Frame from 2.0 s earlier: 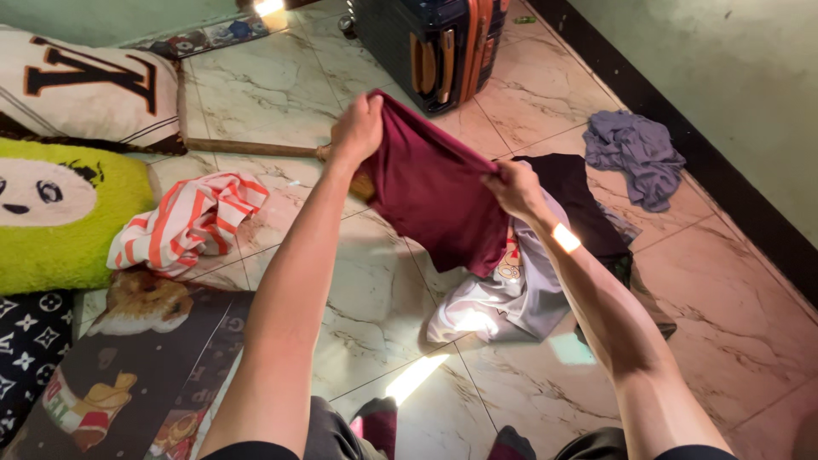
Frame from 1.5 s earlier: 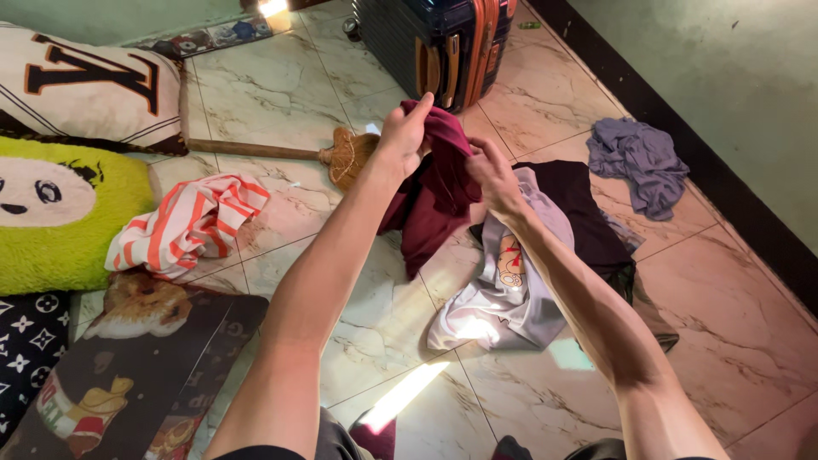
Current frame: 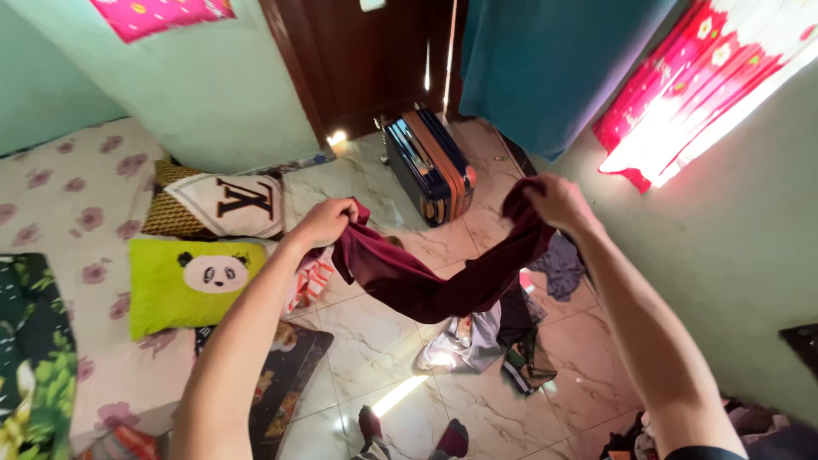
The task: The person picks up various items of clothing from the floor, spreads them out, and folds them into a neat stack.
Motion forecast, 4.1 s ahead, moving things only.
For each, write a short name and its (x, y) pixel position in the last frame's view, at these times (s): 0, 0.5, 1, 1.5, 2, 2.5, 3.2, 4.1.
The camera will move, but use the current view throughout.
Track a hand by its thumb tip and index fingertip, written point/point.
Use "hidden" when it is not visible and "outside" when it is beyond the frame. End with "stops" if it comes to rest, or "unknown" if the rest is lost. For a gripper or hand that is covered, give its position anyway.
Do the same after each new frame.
maroon shirt: (435, 294) (413, 248) (348, 215) (305, 227) (335, 247) (358, 205) (300, 205) (316, 222)
left hand: (343, 215)/(353, 213) (327, 67)/(334, 38) (230, 84)/(207, 78) outside (296, 219)/(329, 231) (321, 215)/(337, 221) (222, 119)/(212, 98) (245, 176)/(235, 157)
right hand: (527, 190)/(531, 180) (524, 203)/(537, 191) (401, 236)/(394, 232) (349, 224)/(336, 212) (351, 196)/(349, 181) (366, 165)/(365, 137) (376, 162)/(380, 157) (376, 166)/(374, 172)

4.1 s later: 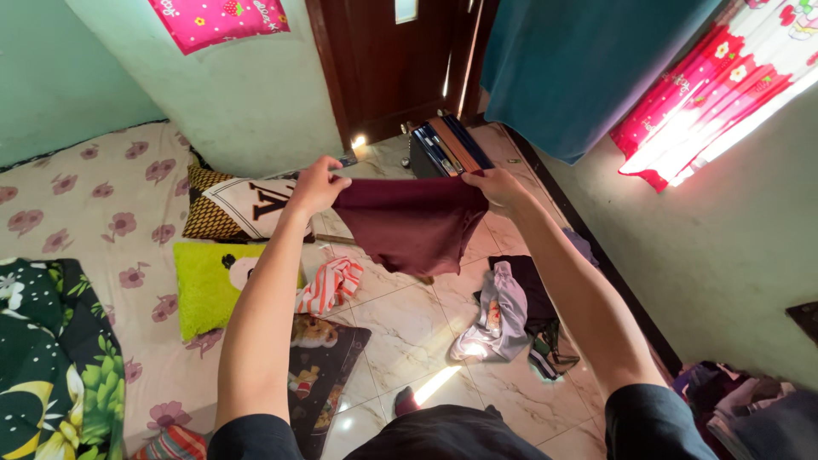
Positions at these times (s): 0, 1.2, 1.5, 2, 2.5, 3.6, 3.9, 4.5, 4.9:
maroon shirt: (409, 222) (425, 226) (448, 205) (430, 235) (441, 208) (616, 274) (647, 312) (770, 318) (807, 355)
left hand: (348, 182)/(336, 165) (371, 201)/(371, 191) (390, 133)/(390, 116) (389, 178)/(367, 146) (392, 173)/(388, 144) (607, 218)/(612, 217) (676, 258)/(685, 268) outside outside
right hand: (465, 173)/(459, 178) (482, 210)/(477, 194) (521, 150)/(523, 126) (481, 214)/(474, 209) (498, 189)/(492, 187) (723, 268)/(716, 265) (742, 304)/(738, 302) outside outside

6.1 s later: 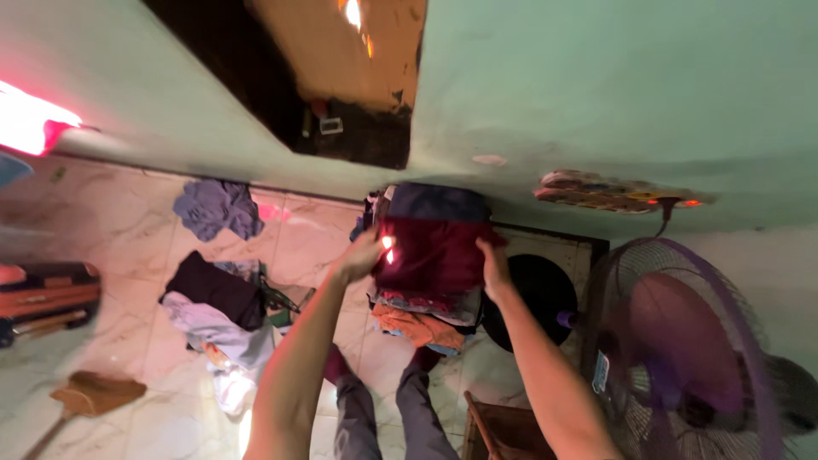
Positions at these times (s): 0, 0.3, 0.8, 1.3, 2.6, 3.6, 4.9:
maroon shirt: (432, 256) (440, 230) stops
black T-shirt with pink and white print: (220, 289) (220, 289) (220, 289) (220, 289) (240, 317) (192, 378) (208, 388)
pale lavender shirt: (224, 342) (224, 342) (224, 342) (224, 342) (230, 371) outside outside
left hand: (392, 240)/(395, 229) (406, 243)/(386, 211) (348, 350)/(318, 333) outside (277, 350)/(267, 337) (175, 382)/(180, 372) (174, 387)/(149, 389)
right hand: (482, 240)/(480, 231) (485, 235)/(503, 229) (415, 297)/(418, 292) (359, 434)/(366, 428) (268, 313)/(274, 291) (161, 382)/(143, 371) (163, 354)/(171, 361)

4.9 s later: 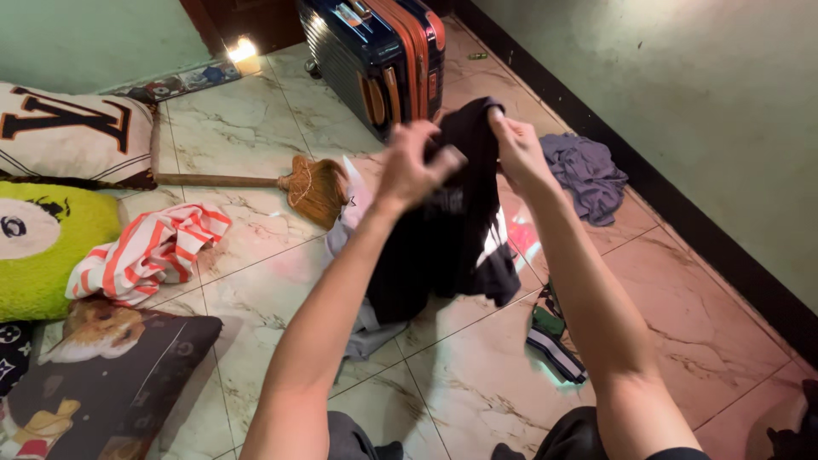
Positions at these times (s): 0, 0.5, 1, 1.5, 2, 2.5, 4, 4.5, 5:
black T-shirt with pink and white print: (445, 217) (440, 165) outside hidden hidden hidden hidden hidden outside
left hand: (456, 152)/(428, 128) (432, 125)/(439, 140) outside unknown
right hand: (498, 109)/(481, 133) (534, 55)/(510, 82) unknown

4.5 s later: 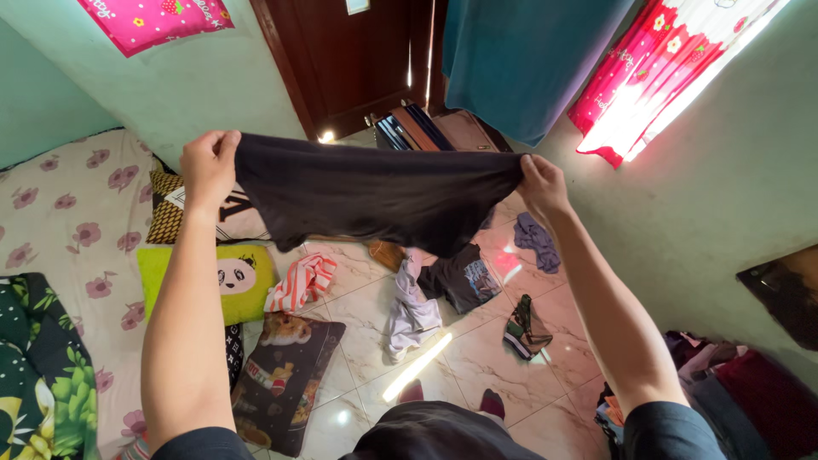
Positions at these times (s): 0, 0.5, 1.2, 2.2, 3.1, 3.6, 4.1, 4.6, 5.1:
black T-shirt with pink and white print: (377, 194) (398, 210) (424, 194) (462, 261) (474, 293) (477, 270) (488, 284) (537, 296) (588, 263)
left hand: (236, 132)/(232, 140) (269, 165)/(265, 155) (333, 250)/(317, 198) (446, 202)/(459, 204) (434, 251)/(429, 250) (452, 234)/(460, 235) (481, 229)/(487, 222) (530, 222)/(529, 191) (672, 257)/(695, 221)
right hand: (528, 156)/(515, 160) (529, 152)/(531, 146) (491, 101)/(490, 90) (525, 265)/(512, 258) (511, 270)/(505, 261) (546, 274)/(536, 260) (574, 270)/(573, 267) (614, 312)/(598, 295) (652, 305)/(688, 257)

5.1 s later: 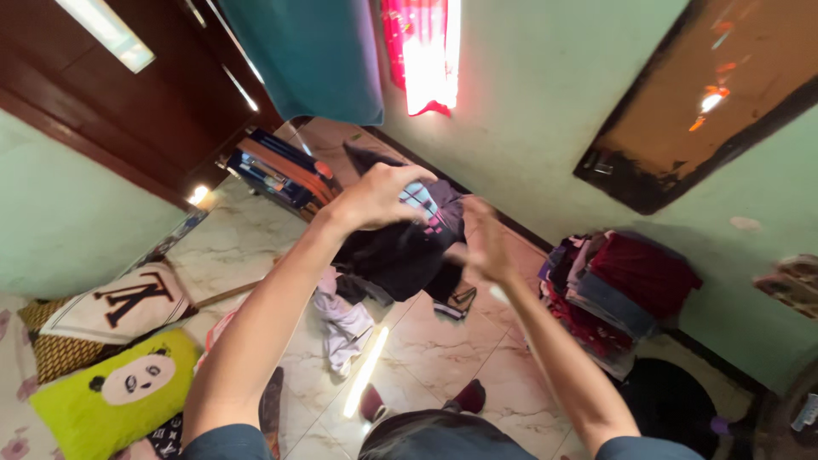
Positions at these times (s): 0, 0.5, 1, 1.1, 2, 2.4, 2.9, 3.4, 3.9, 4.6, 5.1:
black T-shirt with pink and white print: (399, 236) (470, 240) (504, 205) (513, 203) (598, 254) (621, 255) stops
green camouflage shorts: (454, 299) (454, 299) (454, 299) (454, 299) (454, 299) (454, 299) (454, 299) (454, 299) (431, 283) (435, 279) (445, 270)
left hand: (424, 217)/(432, 176) (476, 185)/(477, 169) (578, 137)/(573, 128) (587, 118)/(579, 116) (568, 230)/(577, 219) (555, 238)/(546, 218) (457, 275)/(442, 259) (383, 323)/(378, 318) (407, 302)/(403, 299) (424, 279)/(424, 273) (428, 268)/(445, 259)
right hand: (450, 257)/(465, 200) (496, 246)/(503, 211) (581, 199)/(558, 183) (578, 201)/(555, 188) (660, 262)/(656, 268) (683, 283)/(688, 292) (543, 264)/(547, 264) (450, 302)/(452, 300) (434, 294)/(444, 290) (447, 280)/(448, 273) (468, 266)/(472, 253)

